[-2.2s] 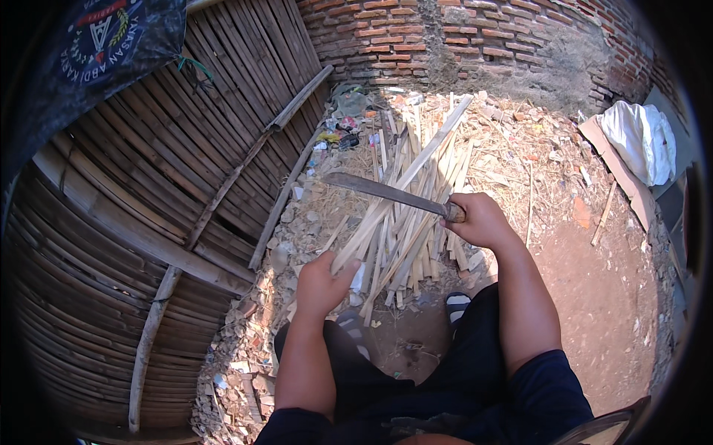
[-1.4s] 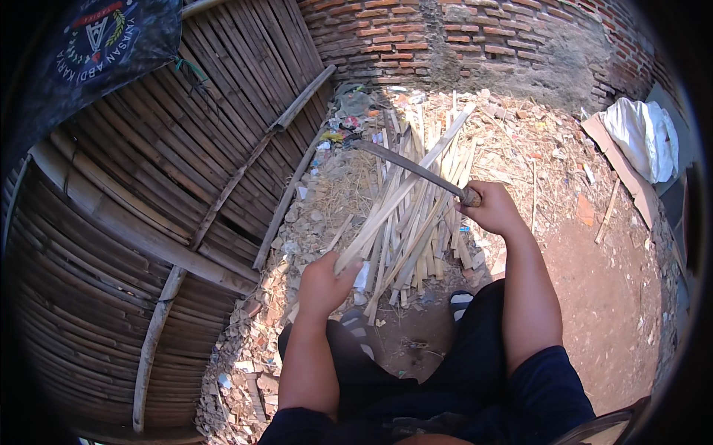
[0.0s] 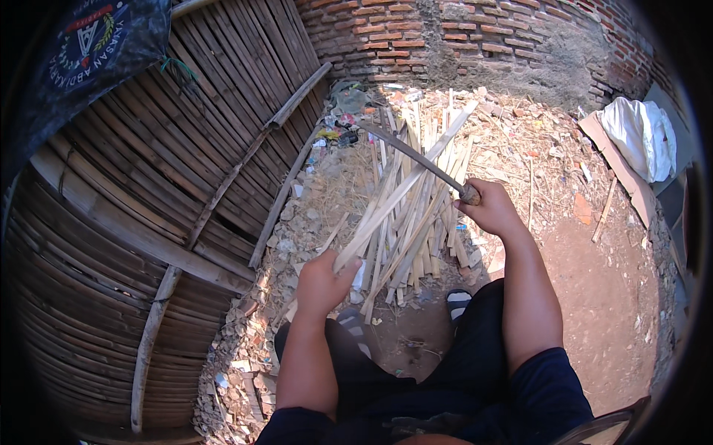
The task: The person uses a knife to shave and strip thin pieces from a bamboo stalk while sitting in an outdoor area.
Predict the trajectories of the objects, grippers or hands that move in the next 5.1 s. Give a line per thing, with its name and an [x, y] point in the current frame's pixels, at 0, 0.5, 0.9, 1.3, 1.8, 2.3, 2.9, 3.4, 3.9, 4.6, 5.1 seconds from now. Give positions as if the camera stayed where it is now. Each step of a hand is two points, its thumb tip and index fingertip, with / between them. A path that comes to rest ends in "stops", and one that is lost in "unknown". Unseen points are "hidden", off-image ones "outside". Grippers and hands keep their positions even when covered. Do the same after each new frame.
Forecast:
machete with wooden handle: [423, 161] [432, 151] [420, 171] [395, 212] [397, 202] [413, 173] [402, 194] [409, 184] [416, 174] [396, 212] [405, 188]
right hand: [456, 207]/[463, 195] [459, 201]/[466, 189] [453, 211]/[459, 198] [446, 234]/[449, 217] [446, 230]/[450, 214] [452, 217]/[457, 202] [448, 227]/[452, 210] [448, 227]/[454, 209] [453, 218]/[459, 202] [448, 239]/[449, 219] [450, 222]/[455, 206]

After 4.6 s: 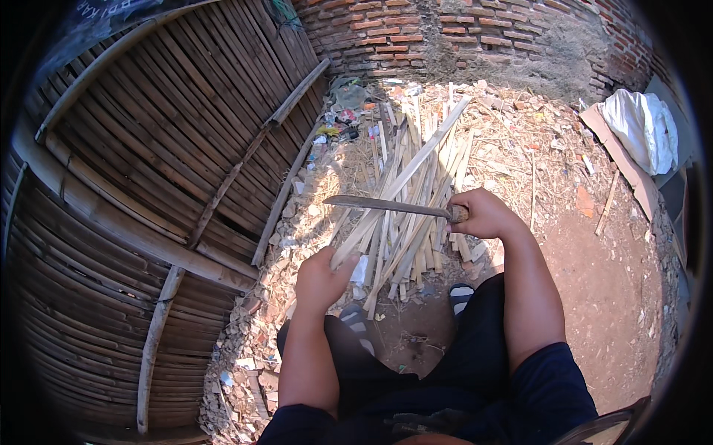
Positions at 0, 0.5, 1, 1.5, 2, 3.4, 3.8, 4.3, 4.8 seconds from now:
machete with wooden handle: [397, 207] [406, 182] [418, 163] [429, 149] [428, 151] [400, 194] [403, 192] [411, 182] [423, 179]
right hand: [449, 234]/[451, 213] [452, 216]/[457, 200] [457, 206]/[463, 191] [460, 194]/[467, 180] [460, 196]/[466, 183] [450, 219]/[455, 203] [451, 221]/[454, 203] [454, 218]/[459, 202] [453, 216]/[463, 206]

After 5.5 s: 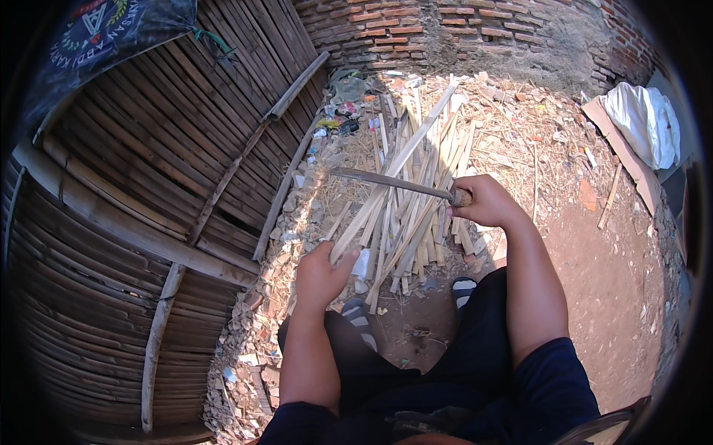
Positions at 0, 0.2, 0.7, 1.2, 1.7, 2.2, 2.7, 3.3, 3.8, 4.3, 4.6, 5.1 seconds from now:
machete with wooden handle: [403, 185] [434, 140] [429, 147] [428, 150] [420, 162] [423, 160] [421, 164] [426, 155] [418, 157] [484, 112] [485, 117] [508, 127]
left hand: [357, 254]/[339, 254] [357, 253]/[339, 254] [357, 254]/[338, 255] [356, 255]/[338, 255] [356, 255]/[338, 254] [357, 254]/[339, 255] [357, 256]/[339, 256] [358, 255]/[339, 256] [356, 254]/[337, 256] [368, 231]/[353, 236] [384, 191]/[358, 179] [379, 278]/[352, 272]
right hand: [449, 210]/[458, 197] [461, 189]/[470, 179] [458, 195]/[466, 182] [458, 197]/[465, 183] [457, 203]/[462, 185] [458, 203]/[463, 184] [456, 203]/[462, 184] [458, 201]/[463, 183] [457, 200]/[465, 188] [490, 168]/[497, 169] [496, 176]/[503, 174] [504, 174]/[510, 175]

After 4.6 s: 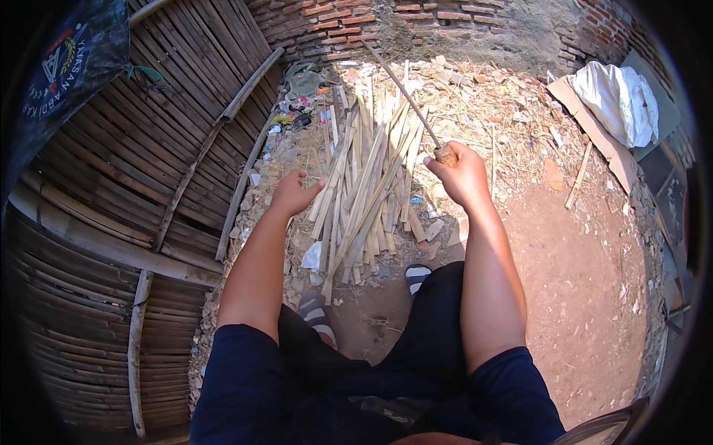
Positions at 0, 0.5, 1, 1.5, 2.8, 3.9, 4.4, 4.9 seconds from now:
machete with wooden handle: [411, 102] [436, 111] [411, 113] [392, 112] [356, 127] [314, 208] [320, 223] [321, 228]
long thin bamboo strip: [271, 224] [271, 224] [271, 224] [271, 224] [232, 238] [286, 159] [264, 170] [267, 173]
left hand: [322, 185]/[299, 175] [333, 270]/[308, 265] [319, 263]/[300, 259] [262, 267]/[250, 267] [250, 279]/[241, 282] [311, 244]/[294, 231] [290, 244]/[277, 234] [289, 246]/[278, 232]
right hand: [426, 162]/[436, 160] [433, 160]/[442, 160] [409, 161]/[423, 162] [397, 167]/[410, 166] [376, 181]/[389, 178] [372, 223]/[376, 205] [379, 228]/[377, 208] [377, 230]/[379, 211]

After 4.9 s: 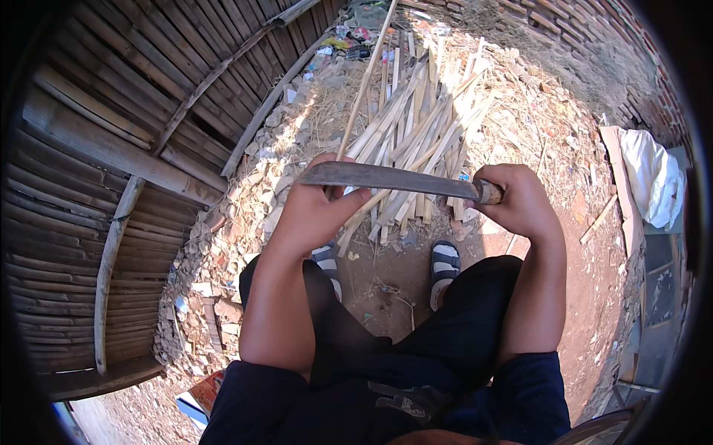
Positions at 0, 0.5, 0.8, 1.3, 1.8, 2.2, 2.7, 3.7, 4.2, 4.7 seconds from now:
machete with wooden handle: [403, 180] [413, 182] [421, 170] [421, 166] [409, 165] [403, 156] [401, 154] [430, 109] [429, 117] [391, 148]
long thin bamboo strip: [362, 91] [355, 92] [343, 91] [352, 94] [362, 95] [393, 100] [390, 99] [423, 116] [414, 112] [416, 105]
left hand: [369, 192]/[353, 169] [364, 192]/[349, 165] [360, 186]/[342, 165] [361, 189]/[345, 170] [365, 191]/[350, 172] [379, 198]/[364, 177] [382, 199]/[366, 177] [397, 208]/[379, 190] [389, 204]/[372, 186] [386, 200]/[367, 181]
right hand: [471, 207]/[479, 188] [484, 204]/[486, 187] [492, 200]/[494, 184] [495, 188]/[497, 175] [487, 181]/[487, 168] [482, 177]/[480, 166] [472, 186]/[473, 172] [483, 163]/[491, 153] [479, 170]/[486, 158] [462, 183]/[469, 171]

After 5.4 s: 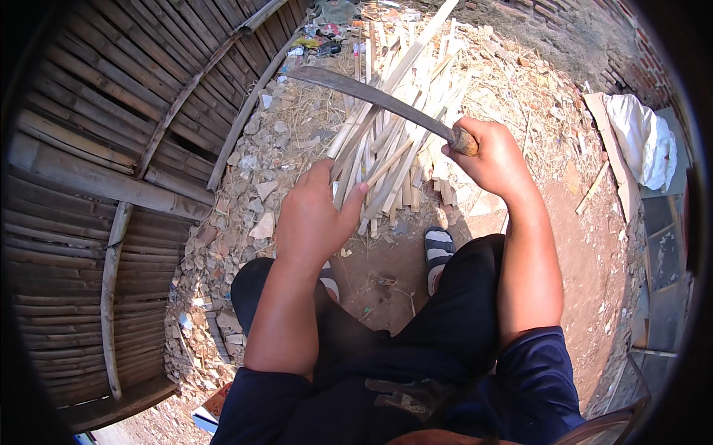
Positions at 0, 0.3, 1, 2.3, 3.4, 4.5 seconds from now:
machete with wooden handle: [388, 102] [391, 92] [339, 126] [288, 143] [289, 153] [305, 133]
long thin bamboo strip: [388, 87] [391, 83] [367, 66] [301, 63] [331, 64] [338, 56]
left hand: [361, 186]/[332, 169] [359, 185]/[329, 166] [339, 179]/[311, 164] [311, 185]/[286, 168] [322, 192]/[296, 179] [318, 188]/[293, 174]
right hand: [444, 153]/[458, 145] [447, 152]/[457, 143] [424, 160]/[430, 145] [365, 160]/[376, 149] [370, 164]/[381, 147] [385, 151]/[398, 138]

